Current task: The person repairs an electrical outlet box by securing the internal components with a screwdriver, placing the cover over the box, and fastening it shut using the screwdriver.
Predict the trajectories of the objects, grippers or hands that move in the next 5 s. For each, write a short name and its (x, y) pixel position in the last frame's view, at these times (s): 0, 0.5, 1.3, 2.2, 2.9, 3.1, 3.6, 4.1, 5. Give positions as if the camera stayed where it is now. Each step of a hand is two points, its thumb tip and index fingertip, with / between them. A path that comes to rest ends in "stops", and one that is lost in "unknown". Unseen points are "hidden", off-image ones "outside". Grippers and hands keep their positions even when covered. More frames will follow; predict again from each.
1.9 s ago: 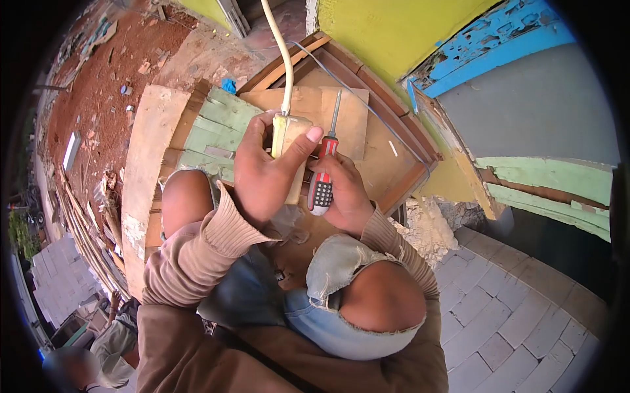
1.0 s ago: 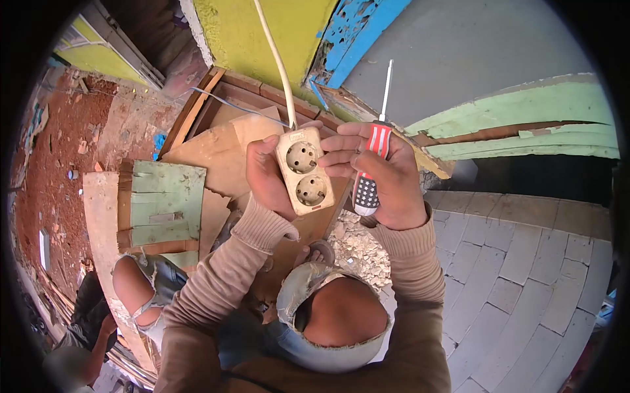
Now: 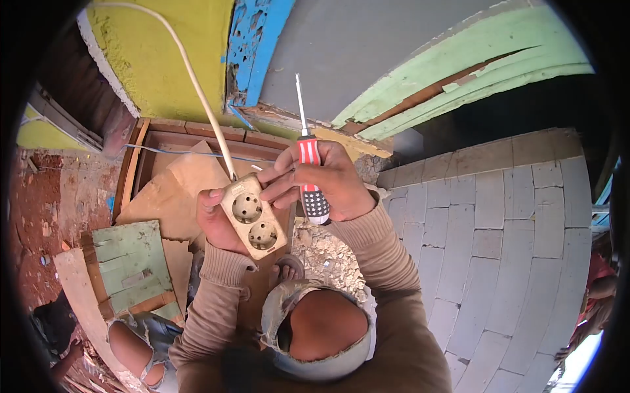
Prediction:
cream two-socket outlet box with cord: (254, 218) (283, 222) (284, 219) (171, 196) (165, 209) (163, 210) (176, 213) (174, 225) (203, 238)
screwdriver with stars-and-stripes handle: (309, 154) (320, 163) (332, 171) (253, 217) (260, 205) (267, 199) (227, 226) (230, 227) (239, 221)
left hand: (215, 186)/(283, 170) (252, 195)/(297, 184) (253, 190)/(293, 179) (130, 182)/(164, 161) (117, 200)/(155, 168) (115, 205)/(154, 171) (135, 219)/(167, 173) (147, 246)/(168, 181) (192, 273)/(181, 189)
right hand: (294, 169)/(281, 165) (302, 182)/(298, 163) (320, 195)/(314, 168) (256, 227)/(260, 225) (263, 209)/(266, 212) (256, 201)/(255, 202) (202, 239)/(201, 231) (202, 240)/(200, 236) (215, 241)/(218, 239)

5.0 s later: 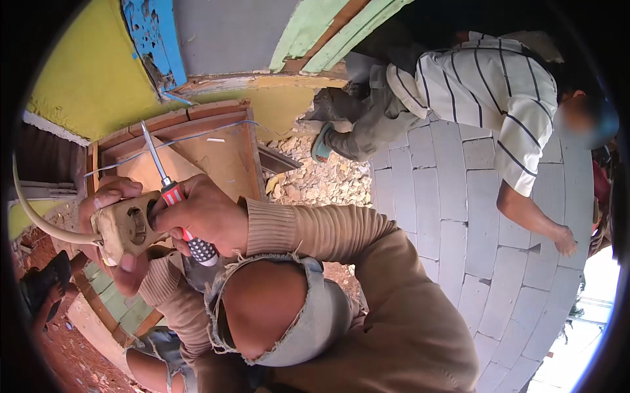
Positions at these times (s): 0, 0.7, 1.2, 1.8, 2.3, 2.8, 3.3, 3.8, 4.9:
cream two-socket outlet box with cord: (133, 226) (113, 244) (109, 250) (112, 251) (111, 249) (115, 242) (100, 242) (101, 240) (105, 235)
screwdriver with stars-and-stripes handle: (173, 196) (165, 210) (156, 214) (145, 235) (158, 249) (170, 249) (196, 234) (179, 233) (119, 272)
left hand: (130, 265)/(103, 188) (98, 304)/(72, 217) (103, 310)/(76, 220) (105, 306)/(77, 221) (92, 305)/(75, 221) (95, 292)/(85, 208) (72, 273)/(74, 206) (74, 271)/(77, 205) (78, 270)/(78, 200)
right hand: (156, 225)/(160, 223) (147, 242)/(149, 238) (148, 235)/(158, 232) (162, 248)/(165, 231) (174, 242)/(161, 235) (181, 235)/(154, 233) (232, 243)/(182, 215) (215, 239)/(171, 222) (163, 293)/(112, 277)

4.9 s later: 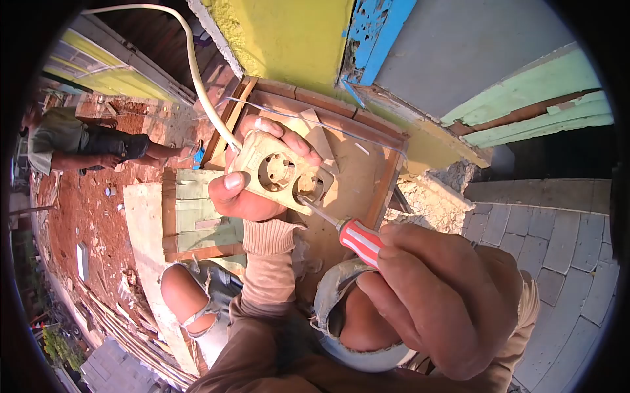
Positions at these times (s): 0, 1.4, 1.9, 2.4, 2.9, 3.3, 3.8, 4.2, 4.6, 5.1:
cream two-socket outlet box with cord: (287, 175) (279, 177) (274, 175) (268, 176) (275, 177) (280, 175) (278, 175) (271, 172) stops
screwdriver with stars-and-stripes handle: (354, 236) (355, 236) (349, 235) (338, 235) (347, 241) (345, 244) (349, 236) (350, 226) (346, 229) (346, 229)
left hand: (227, 181)/(273, 123) (211, 183)/(253, 124) (210, 183)/(250, 126) (203, 185)/(241, 123) (208, 180)/(246, 123) (216, 179)/(259, 124) (216, 178)/(259, 124) (208, 178)/(248, 121) (209, 182)/(251, 124) (207, 180)/(243, 123)
right hand: (375, 274)/(377, 244) (392, 307)/(488, 190) (378, 303)/(453, 220) (370, 317)/(420, 230) (362, 287)/(415, 205) (365, 316)/(407, 252) (358, 289)/(425, 216) (364, 286)/(391, 199) (366, 275)/(373, 203) (362, 271)/(397, 204)

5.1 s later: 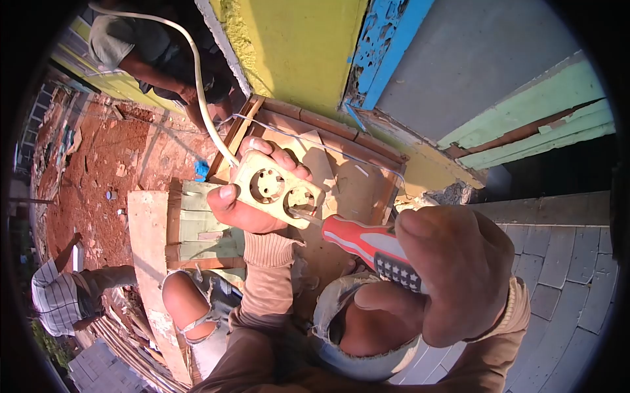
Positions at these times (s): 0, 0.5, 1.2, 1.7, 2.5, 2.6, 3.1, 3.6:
cream two-socket outlet box with cord: (280, 191) (282, 190) (281, 186) (286, 185) (289, 185) (287, 186) (285, 181) (303, 188)
screwdriver with stars-and-stripes handle: (348, 236) (354, 228) (355, 224) (359, 214) (347, 221) (344, 228) (362, 232) (372, 239)
left hand: (221, 192)/(257, 143) (226, 190)/(263, 142) (225, 187)/(261, 142) (237, 184)/(272, 140) (239, 179)/(278, 142) (240, 178)/(280, 142) (292, 189)/(290, 142) (319, 195)/(323, 161)
right hand: (360, 275)/(387, 214) (372, 290)/(397, 197) (385, 248)/(400, 182) (375, 273)/(411, 188) (385, 245)/(380, 197) (381, 253)/(375, 216) (382, 242)/(370, 220) (383, 246)/(381, 217)

